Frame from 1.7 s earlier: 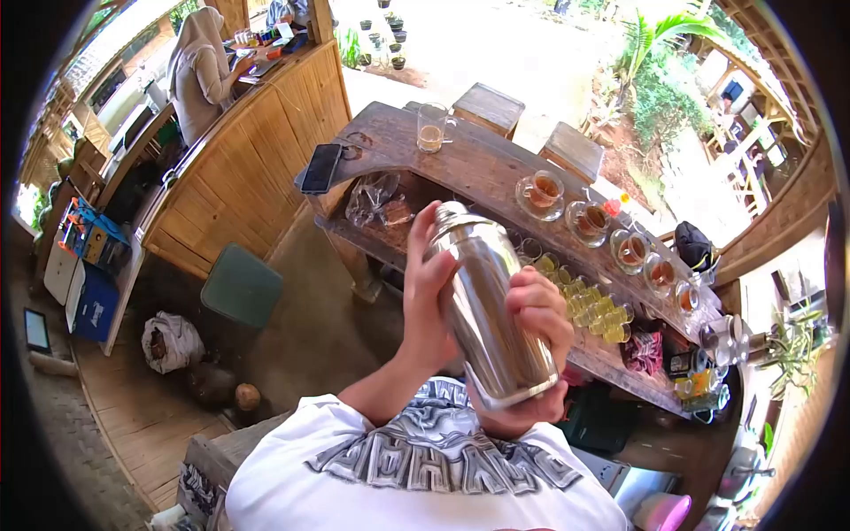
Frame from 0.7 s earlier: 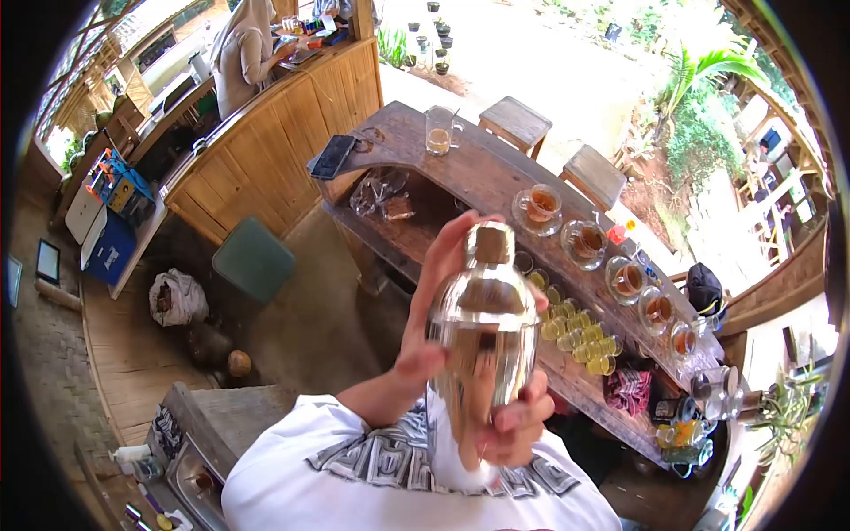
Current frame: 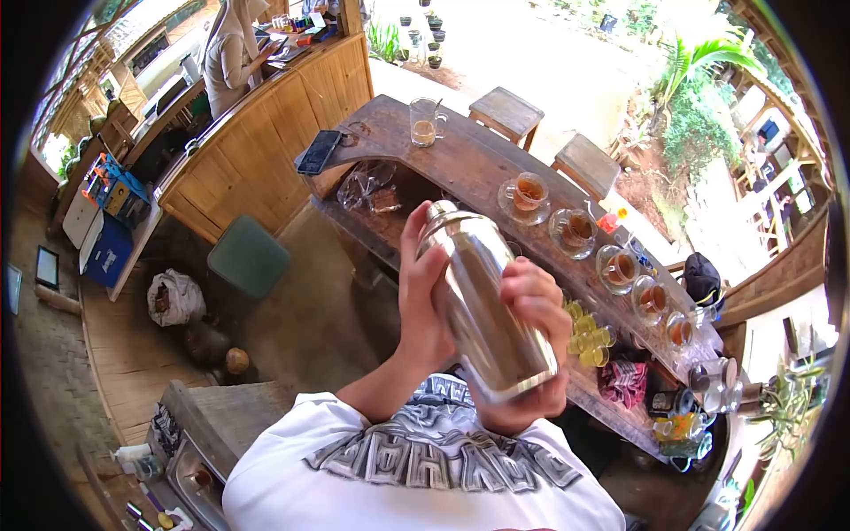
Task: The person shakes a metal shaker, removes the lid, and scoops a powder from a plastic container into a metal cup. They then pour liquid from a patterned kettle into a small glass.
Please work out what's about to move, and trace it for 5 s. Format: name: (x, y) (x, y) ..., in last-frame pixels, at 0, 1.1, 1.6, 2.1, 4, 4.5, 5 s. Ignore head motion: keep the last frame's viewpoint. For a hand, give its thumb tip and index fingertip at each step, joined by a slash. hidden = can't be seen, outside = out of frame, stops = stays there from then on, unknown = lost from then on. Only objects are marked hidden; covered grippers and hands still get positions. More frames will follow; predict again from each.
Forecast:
stainless steel cocktail shaker: (483, 300) (474, 299) (465, 331) (467, 310) (478, 318) (481, 343) (518, 325)
left hand: (423, 246)/(433, 204) (431, 230)/(454, 183) (387, 297)/(433, 189) (407, 264)/(439, 189) (434, 268)/(468, 181) (413, 340)/(455, 196) (452, 279)/(461, 205)
right hand: (559, 358)/(523, 298) (482, 314)/(491, 302) (491, 290)/(491, 286) (528, 319)/(512, 295) (510, 343)/(500, 341) (517, 376)/(512, 312) (579, 376)/(546, 324)

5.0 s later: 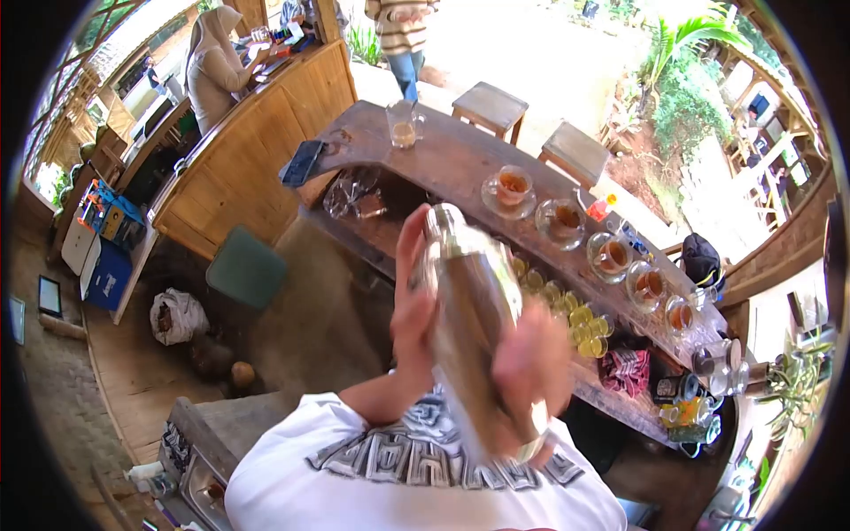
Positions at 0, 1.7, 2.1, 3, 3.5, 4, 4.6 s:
stainless steel cocktail shaker: (478, 329) (593, 292) (599, 308) (580, 289) (587, 307) (618, 304) (621, 273)
left hand: (406, 287)/(421, 209) (560, 260)/(535, 196) (560, 268)/(557, 189) (547, 243)/(533, 189) (549, 263)/(549, 189) (582, 282)/(572, 202) (596, 242)/(574, 182)
right hand: (544, 380)/(508, 327) (611, 316)/(599, 298) (620, 373)/(625, 338) (617, 318)/(618, 281) (613, 382)/(622, 344) (654, 317)/(642, 287) (660, 315)/(658, 282)

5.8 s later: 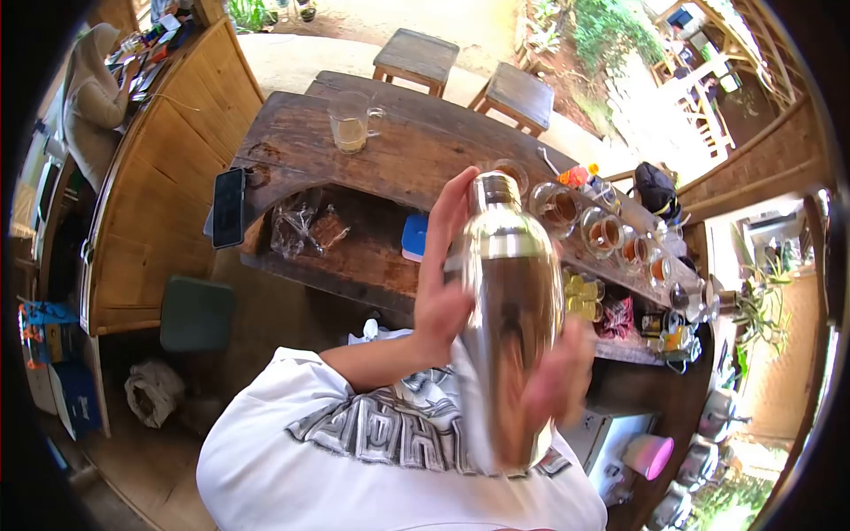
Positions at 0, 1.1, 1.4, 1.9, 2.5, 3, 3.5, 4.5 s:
stainless steel cocktail shaker: (506, 319) (482, 338) (503, 340) (507, 329) (463, 348) (473, 336) (555, 319) (628, 353)
left hand: (459, 270)/(473, 175) (445, 275)/(494, 183) (452, 266)/(507, 178) (467, 260)/(492, 175) (412, 285)/(463, 181) (403, 263)/(434, 203) (487, 281)/(490, 209) (589, 358)/(576, 261)
right hand: (520, 297)/(523, 301) (501, 314)/(524, 323) (542, 370)/(542, 332) (499, 368)/(509, 336) (452, 407)/(459, 376) (512, 388)/(517, 325) (587, 408)/(569, 350) (652, 399)/(649, 376)

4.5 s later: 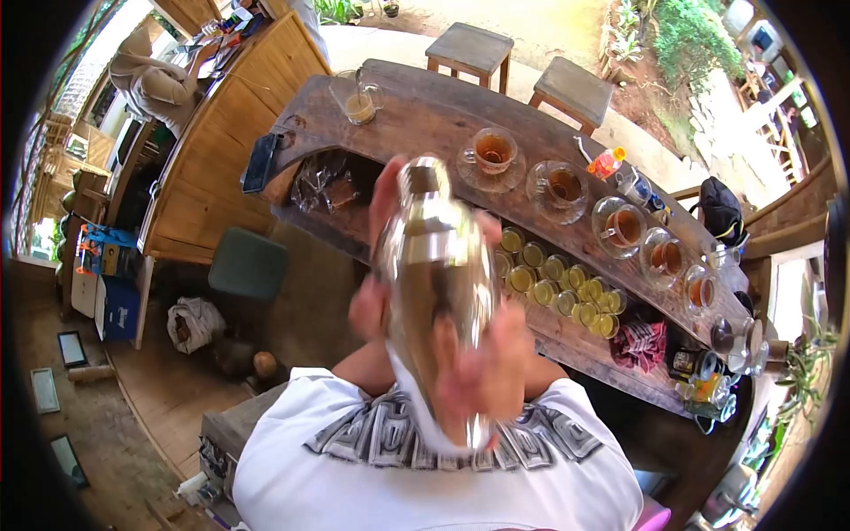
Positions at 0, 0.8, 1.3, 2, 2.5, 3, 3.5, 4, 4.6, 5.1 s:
stainless steel cocktail shaker: (438, 303) (466, 334) (478, 354) (464, 331) (449, 333) (443, 290) (424, 268) (367, 302) (355, 246) (305, 241)
left hand: (351, 272)/(397, 172) (382, 289)/(408, 175) (373, 305)/(402, 188) (367, 289)/(405, 165) (338, 294)/(370, 164) (348, 251)/(379, 158) (341, 229)/(386, 140) (278, 296)/(343, 140) (304, 186)/(359, 124) (265, 182)/(321, 108)
right hand: (487, 410)/(472, 357) (553, 435)/(495, 340) (548, 441)/(512, 355) (526, 404)/(503, 335) (509, 390)/(488, 337) (424, 340)/(455, 297) (445, 312)/(464, 280) (385, 324)/(428, 276) (354, 254)/(362, 245) (314, 221)/(347, 203)

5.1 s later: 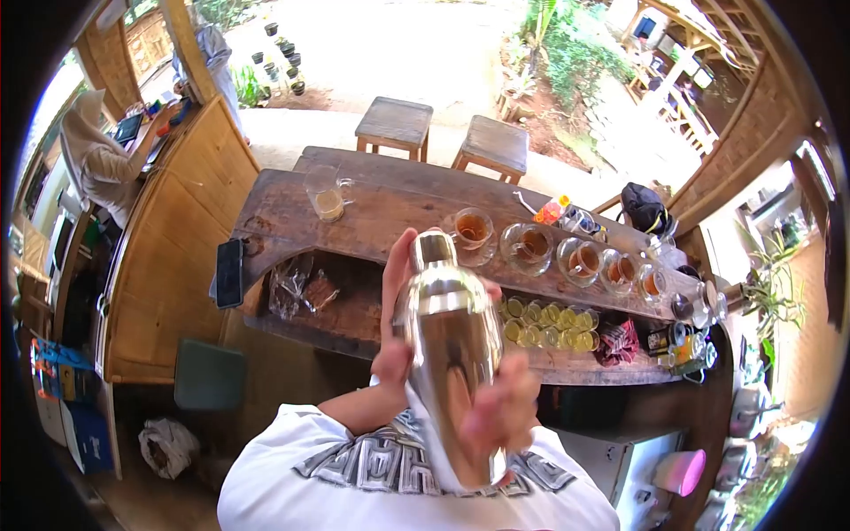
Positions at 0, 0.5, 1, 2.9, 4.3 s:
stainless steel cocktail shaker: (450, 358) (448, 324) (442, 344) (576, 321) (544, 304)
left hand: (390, 314)/(410, 229) (399, 276)/(417, 222) (393, 290)/(433, 223) (558, 303)/(519, 240) (485, 276)/(464, 227)
right hand: (454, 339)/(467, 316) (467, 435)/(452, 368) (437, 402)/(450, 391) (573, 328)/(579, 316) (590, 333)/(579, 293)

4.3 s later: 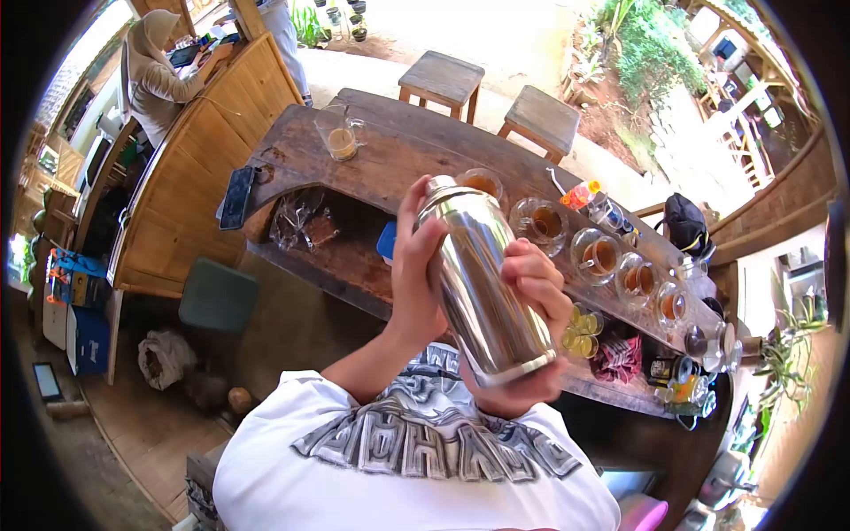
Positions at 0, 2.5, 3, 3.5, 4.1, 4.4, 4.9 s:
stainless steel cocktail shaker: (481, 281) (471, 346) (527, 387) (607, 362) (619, 361) (608, 351) (557, 328)
left hand: (415, 230)/(428, 175) (414, 290)/(457, 184) (489, 365)/(514, 230) (570, 326)/(546, 226) (576, 330)/(543, 228) (571, 322)/(552, 222) (526, 275)/(512, 202)
right hand: (521, 338)/(521, 279) (489, 382)/(490, 367) (484, 407)/(502, 413) (631, 407)/(644, 371) (634, 407)/(644, 387) (592, 415)/(611, 389) (553, 338)/(573, 330)

